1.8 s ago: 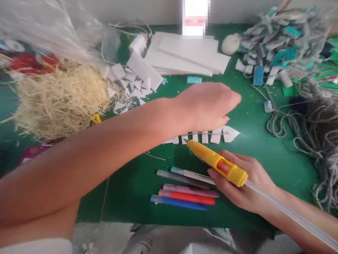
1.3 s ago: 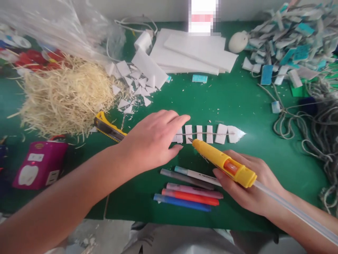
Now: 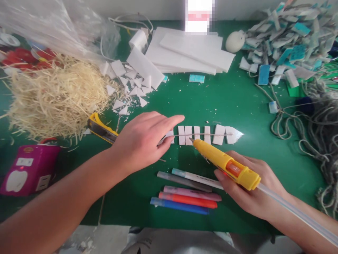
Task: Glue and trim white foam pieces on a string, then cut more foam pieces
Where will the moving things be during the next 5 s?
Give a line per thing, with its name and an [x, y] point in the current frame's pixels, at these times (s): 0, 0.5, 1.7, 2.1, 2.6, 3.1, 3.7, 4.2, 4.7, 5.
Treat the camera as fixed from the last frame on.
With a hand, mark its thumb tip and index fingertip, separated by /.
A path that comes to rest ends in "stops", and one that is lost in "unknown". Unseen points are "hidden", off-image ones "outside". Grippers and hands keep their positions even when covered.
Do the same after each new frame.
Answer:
left hand: [169, 130]/[182, 119] [172, 137]/[182, 121] [187, 141]/[191, 117] [183, 141]/[189, 120] [178, 131]/[178, 135] [180, 133]/[179, 139] stops

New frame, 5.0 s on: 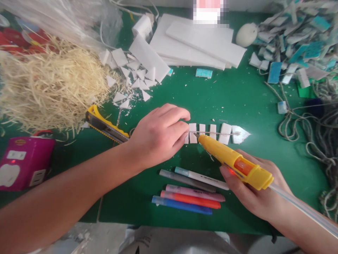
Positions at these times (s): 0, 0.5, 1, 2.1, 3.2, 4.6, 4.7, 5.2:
yellow hot glue gun: [237, 162] [239, 161] [236, 161] [246, 166] [238, 163] [231, 161] stops
left hand: [184, 128]/[183, 135] [184, 130]/[184, 135] [185, 132]/[184, 136] [189, 142]/[194, 119] [177, 130]/[190, 117] [180, 129]/[198, 118] stops
right hand: [222, 163]/[233, 180] [223, 165]/[233, 177] [223, 163]/[229, 176] [225, 169]/[226, 172] [218, 166]/[218, 169] [214, 164]/[219, 173] stops

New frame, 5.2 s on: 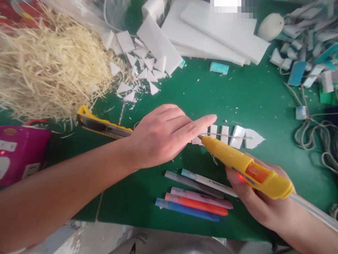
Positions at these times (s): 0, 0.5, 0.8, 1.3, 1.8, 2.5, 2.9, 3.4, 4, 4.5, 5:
yellow hot glue gun: [248, 169] [252, 172] [247, 170] [246, 170] [245, 170] [245, 172] [238, 170] stops
left hand: [193, 130]/[213, 119] [191, 131]/[210, 118] [192, 132]/[211, 120] [190, 134]/[212, 118] [190, 139]/[206, 116] [186, 131]/[205, 111] [184, 130]/[206, 119] [186, 130]/[208, 119] [183, 128]/[206, 117] [183, 127]/[206, 117] [186, 129]/[207, 118]
right hand: [226, 171]/[233, 181] [230, 171]/[234, 181] [226, 172]/[227, 176] [224, 172]/[224, 175] [224, 172]/[224, 175] [223, 174]/[223, 175] [219, 173]/[222, 177] [217, 173]/[217, 174] [214, 170]/[222, 181] [214, 171]/[223, 182] [215, 170]/[222, 178]

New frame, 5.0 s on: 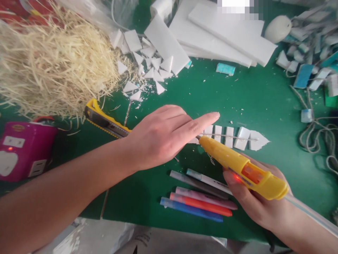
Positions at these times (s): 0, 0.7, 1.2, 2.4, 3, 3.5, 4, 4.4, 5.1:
yellow hot glue gun: [244, 169] [242, 168] [245, 168] [250, 171] [248, 171] [271, 183] [301, 186] hidden outside
left hand: [194, 130]/[216, 119] [192, 130]/[214, 117] [188, 134]/[210, 113] [188, 134]/[208, 112] [188, 134]/[208, 112] [187, 134]/[207, 112] [190, 138]/[209, 112] stops
right hand: [222, 171]/[228, 179] [222, 169]/[225, 174] [223, 169]/[225, 176] [223, 172]/[227, 178] [224, 171]/[227, 176] [237, 177]/[245, 187] [268, 191]/[244, 186] [297, 182]/[268, 164] [329, 121]/[320, 127]

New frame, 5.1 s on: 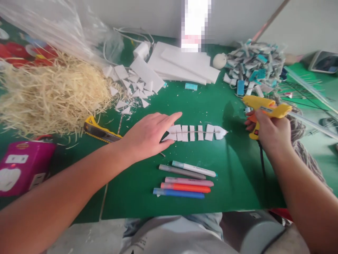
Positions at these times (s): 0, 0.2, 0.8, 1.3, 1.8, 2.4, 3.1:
yellow hot glue gun: [265, 111] [266, 109] [255, 110] stops
right hand: [252, 113]/[249, 117] [255, 113]/[249, 114] [246, 110]/[241, 114] [247, 128]/[253, 123] [257, 165]/[255, 155] [222, 138]/[211, 122] [218, 137]/[212, 124]

